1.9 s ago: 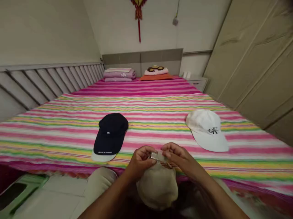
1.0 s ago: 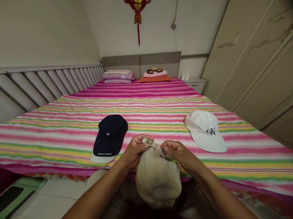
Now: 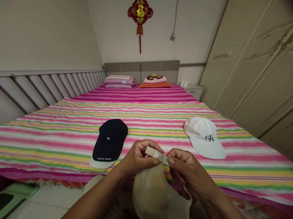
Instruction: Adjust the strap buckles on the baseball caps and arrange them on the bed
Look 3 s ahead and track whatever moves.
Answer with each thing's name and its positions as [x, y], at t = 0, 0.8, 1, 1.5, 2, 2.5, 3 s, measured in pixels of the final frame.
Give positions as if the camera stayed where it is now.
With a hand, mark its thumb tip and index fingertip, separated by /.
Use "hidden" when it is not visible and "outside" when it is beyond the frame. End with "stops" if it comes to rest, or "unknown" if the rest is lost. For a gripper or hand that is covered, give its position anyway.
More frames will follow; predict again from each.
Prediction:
beige baseball cap: [158, 192] [158, 195] [157, 195] [159, 199] [161, 200] stops
left hand: [158, 162]/[160, 152] [157, 167]/[159, 156] [156, 166]/[158, 155] [155, 166]/[161, 155] [155, 166]/[154, 166] [155, 163]/[157, 162] [159, 171]/[157, 171]
right hand: [167, 156]/[170, 165] [164, 160]/[169, 166] [163, 159]/[169, 166] [164, 161]/[169, 167] [171, 161]/[168, 180] [174, 161]/[176, 184] [174, 161]/[181, 184]

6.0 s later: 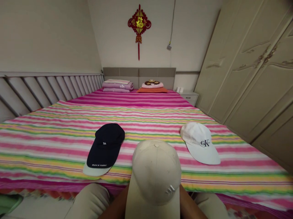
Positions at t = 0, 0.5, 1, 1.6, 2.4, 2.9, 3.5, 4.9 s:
beige baseball cap: hidden hidden [158, 175] [161, 154] [169, 136] [169, 138] [169, 129] [171, 141]

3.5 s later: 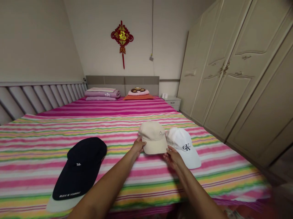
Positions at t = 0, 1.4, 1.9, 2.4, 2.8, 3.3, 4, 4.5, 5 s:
beige baseball cap: [153, 137] [156, 150] stops
navy baseball cap: [81, 166] [81, 166] [81, 166] [81, 166] [81, 166] [81, 166] [73, 165] [74, 143] [118, 186]
left hand: [147, 143]/[145, 136] [147, 158]/[144, 154] [138, 182]/[140, 177] [76, 211]/[77, 211] [70, 202]/[70, 197] [64, 199]/[61, 187] [61, 196]/[63, 197] [67, 173]/[64, 169] outside/[114, 214]
right hand: [165, 148]/[167, 146] [174, 164]/[178, 168] [160, 185]/[164, 191] [139, 200]/[144, 206] [139, 202]/[143, 209] [140, 201]/[144, 209] [140, 203]/[145, 212] [138, 203]/[144, 210] [137, 163]/[132, 157]

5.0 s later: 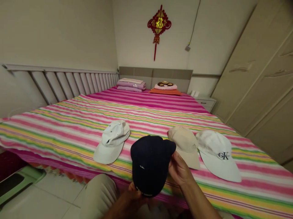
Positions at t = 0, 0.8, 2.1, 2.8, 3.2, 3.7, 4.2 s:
navy baseball cap: [151, 164] [153, 185] [158, 200] [155, 201] [154, 204] [154, 207] [155, 209]
left hand: [142, 195]/[145, 185] [126, 158]/[132, 158] [152, 169]/[153, 161] [154, 169]/[155, 157] [152, 176]/[156, 163] [154, 177]/[157, 165] [154, 176]/[159, 165]
right hand: [174, 151]/[167, 145] [182, 178]/[178, 169] [190, 179]/[185, 182] [188, 175]/[180, 177] [181, 177]/[176, 178] [174, 179]/[172, 182] [171, 176]/[171, 182]

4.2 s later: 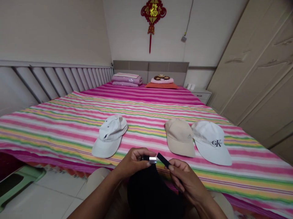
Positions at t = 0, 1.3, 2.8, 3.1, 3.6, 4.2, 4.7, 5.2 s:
left hand: [151, 164]/[155, 154] [152, 165]/[152, 155] [147, 154]/[148, 152] [146, 155]/[148, 154] [148, 157]/[150, 156] [152, 164]/[154, 159] [153, 168]/[154, 160] [154, 166]/[156, 160]
right hand: [167, 163]/[167, 170] [167, 163]/[167, 169] [164, 163]/[166, 169] [162, 164]/[164, 171] [162, 163]/[164, 170] [161, 161]/[165, 171] stops

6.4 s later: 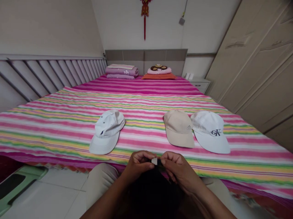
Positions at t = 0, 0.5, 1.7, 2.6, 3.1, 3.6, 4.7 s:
left hand: [154, 166]/[154, 159] [155, 168]/[155, 158] [154, 164]/[154, 157] [154, 162]/[154, 153] [154, 161]/[155, 154] [156, 163]/[157, 152] [158, 166]/[157, 158]
right hand: [160, 157]/[162, 165] [160, 157]/[161, 164] [162, 158]/[165, 165] [160, 158]/[163, 164] [159, 157]/[163, 165] [160, 156]/[162, 164] [157, 156]/[155, 156]

